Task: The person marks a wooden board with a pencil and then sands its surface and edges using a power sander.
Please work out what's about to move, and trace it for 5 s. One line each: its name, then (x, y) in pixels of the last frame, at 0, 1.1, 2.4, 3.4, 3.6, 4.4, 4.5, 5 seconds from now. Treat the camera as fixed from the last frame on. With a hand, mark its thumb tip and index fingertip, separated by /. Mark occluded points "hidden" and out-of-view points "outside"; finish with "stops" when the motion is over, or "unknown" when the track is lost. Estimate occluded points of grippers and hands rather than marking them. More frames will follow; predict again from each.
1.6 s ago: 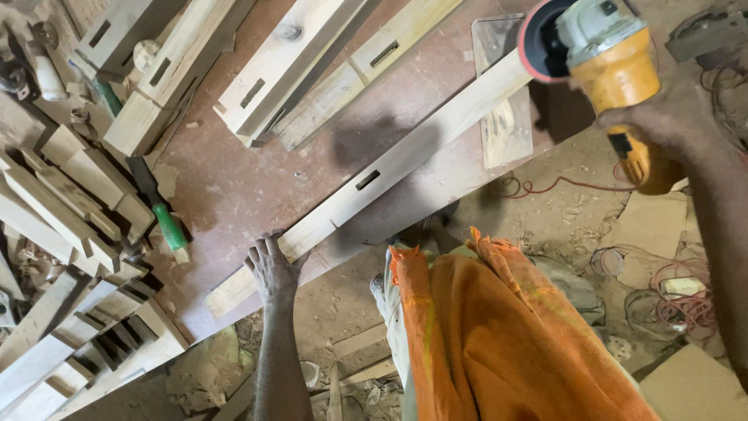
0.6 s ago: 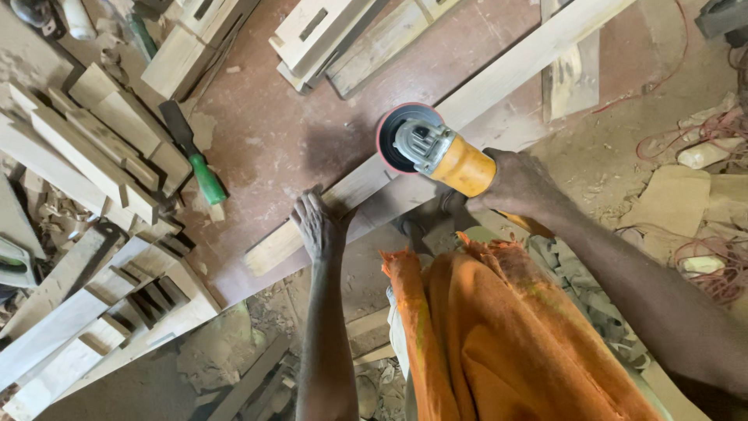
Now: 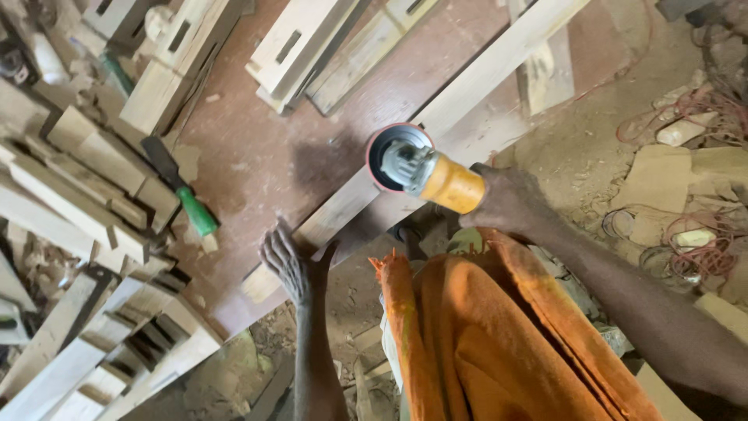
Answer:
yellow power sander with red disc: (442, 181) (623, 34) (403, 217) outside outside outside outside outside
long pale wooden board with slots: (427, 129) (446, 106) (438, 111) (443, 106) (440, 103) (444, 103) (450, 105) (455, 110)
left hand: (341, 244)/(278, 222) (342, 234)/(283, 213) (279, 254)/(236, 231) (292, 230)/(246, 221) (365, 189)/(324, 171) (480, 107)/(460, 64) (486, 107)/(468, 57) (490, 100)/(471, 75)
right hand: (463, 226)/(472, 183) (603, 80)/(596, 80) (423, 256)/(427, 213) (684, 34)/(700, 21) (701, 35)/(702, 22) outside outside (737, 126)/(747, 104)

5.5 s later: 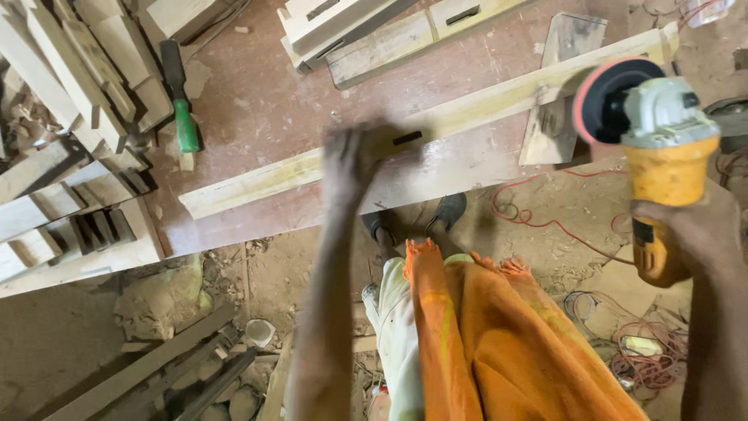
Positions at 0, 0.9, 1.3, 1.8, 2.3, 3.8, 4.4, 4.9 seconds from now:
yellow power sander with red disc: (664, 161) (450, 167) (378, 191) (415, 194) (523, 177) (454, 204) (538, 168) (446, 182)
long pale wooden board with slots: (432, 126) (439, 129) (435, 130) (441, 129) (455, 134) stops
left hand: (388, 162)/(365, 123) (290, 198)/(246, 169) (281, 200)/(246, 173) (284, 207)/(249, 176) (301, 212)/(266, 188) (291, 214)/(244, 172) stops
right hand: (635, 209)/(649, 189) (450, 216)/(465, 182) (384, 236)/(400, 201) (415, 239)/(429, 206) (510, 221)/(527, 199) (447, 246)/(469, 213) (522, 215)/(539, 191) (436, 230)/(453, 197)

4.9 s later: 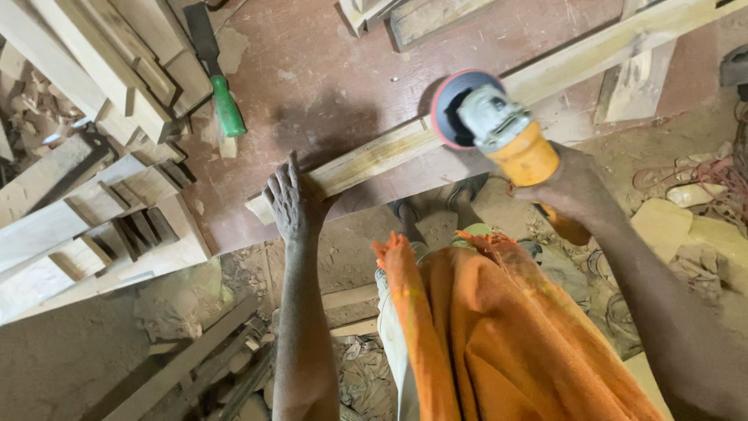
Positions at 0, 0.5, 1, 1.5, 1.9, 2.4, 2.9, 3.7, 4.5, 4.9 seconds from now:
yellow power sander with red disc: (517, 146) (438, 182) (529, 157) (641, 102) (675, 86) (539, 126) (446, 170) (650, 94) (665, 80) (606, 95)
left hand: (341, 197)/(288, 152) (342, 194)/(288, 154) (340, 197)/(287, 154) (336, 198)/(287, 152) (336, 199)/(286, 154) (340, 197)/(284, 153) (338, 196)/(282, 152) (391, 172)/(363, 140) stops
right hand: (511, 198)/(522, 163) (450, 231)/(462, 187) (521, 205)/(542, 172) (631, 149)/(649, 128) (653, 137)/(671, 117) (534, 178)/(541, 151) (453, 220)/(467, 178) (635, 144)/(647, 123) (650, 131)/(664, 110) (596, 148)/(606, 114)

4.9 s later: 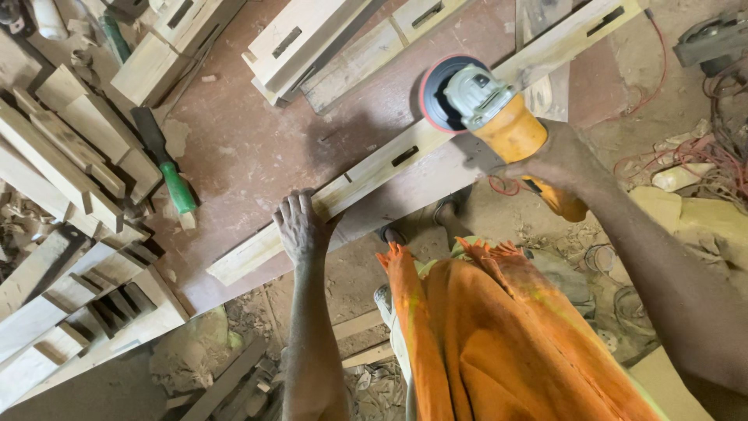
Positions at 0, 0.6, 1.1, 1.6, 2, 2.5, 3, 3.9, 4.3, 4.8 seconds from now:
yellow power sander with red disc: (505, 125) (427, 190) (563, 93) (622, 48) (584, 80) (517, 119) (560, 103) (596, 112) (528, 144) (585, 91)
long pale wooden board with slots: (435, 130) (426, 137) (424, 135) (420, 138) (423, 141) (423, 140) (418, 144) (419, 150) (422, 145) (423, 144)
left hand: (341, 214)/(308, 190) (336, 218)/(304, 196) (334, 216)/(301, 199) stops
right hand: (504, 176)/(511, 141) (447, 230)/(459, 191) (552, 144)/(560, 118) (610, 108)/(630, 89) (577, 135)/(592, 110) (518, 173)/(525, 141) (548, 160)/(555, 133) (584, 161)/(601, 136) (527, 196)/(535, 165) (573, 145)/(584, 128)

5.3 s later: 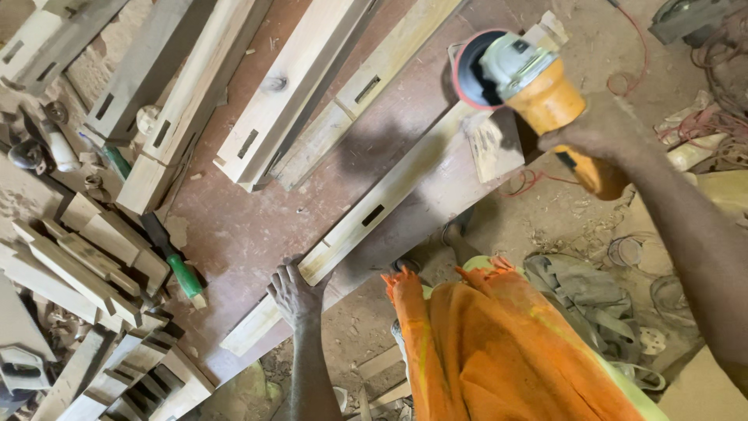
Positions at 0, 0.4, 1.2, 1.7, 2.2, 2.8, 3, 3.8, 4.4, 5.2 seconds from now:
yellow power sander with red disc: (541, 94) (489, 143) (563, 185) (697, 255) (737, 189) (585, 103) (562, 118) (429, 222) (373, 267) (432, 235)
long pale wooden board with slots: (401, 181) (401, 183) (406, 170) (404, 173) (404, 173) (404, 173) (417, 174) (407, 183) (395, 192) (397, 187)
left hand: (333, 269)/(296, 258) (335, 270)/(298, 259) (348, 261)/(301, 235) (441, 201)/(414, 152) (487, 168)/(467, 120) (362, 251)/(304, 251) (331, 269)/(278, 264) (332, 276)/(273, 271) (284, 313)/(248, 297) (275, 316)/(238, 299)
right hand: (544, 147)/(558, 128) (500, 196)/(500, 167) (547, 238)/(559, 216) (650, 292)/(668, 274) (703, 233)/(716, 218) (588, 151)/(596, 131) (568, 167)/(570, 146) (443, 263)/(442, 226) (398, 298)/(383, 243) (449, 276)/(448, 227)

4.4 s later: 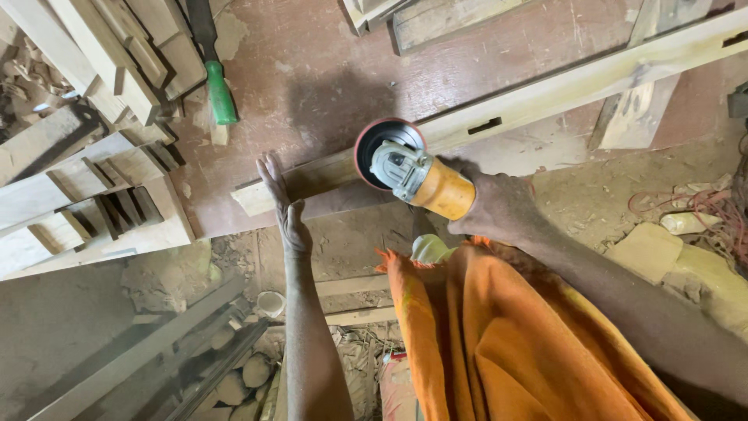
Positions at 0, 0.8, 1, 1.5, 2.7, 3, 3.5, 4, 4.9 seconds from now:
yellow power sander with red disc: (435, 187) (513, 178) (586, 153) outside outside outside outside outside (623, 156)
long pale wooden board with slots: (514, 109) (522, 103) (519, 101) (520, 101) (516, 81) (516, 86) (514, 103) (536, 103) (514, 122)
left hand: (301, 201)/(265, 166) (298, 198)/(255, 160) (296, 198)/(253, 160) (307, 181)/(260, 150) (514, 112)/(505, 63) (499, 112)/(496, 75) (505, 104)/(502, 92) (506, 134)/(506, 86) (320, 206)/(276, 176)
right hand: (453, 229)/(457, 166) (516, 226)/(533, 177) (581, 198)/(600, 165) (725, 152)/(747, 135) (740, 270)/outside outside (740, 198)/outside (730, 161)/(746, 148) (615, 204)/(630, 175)

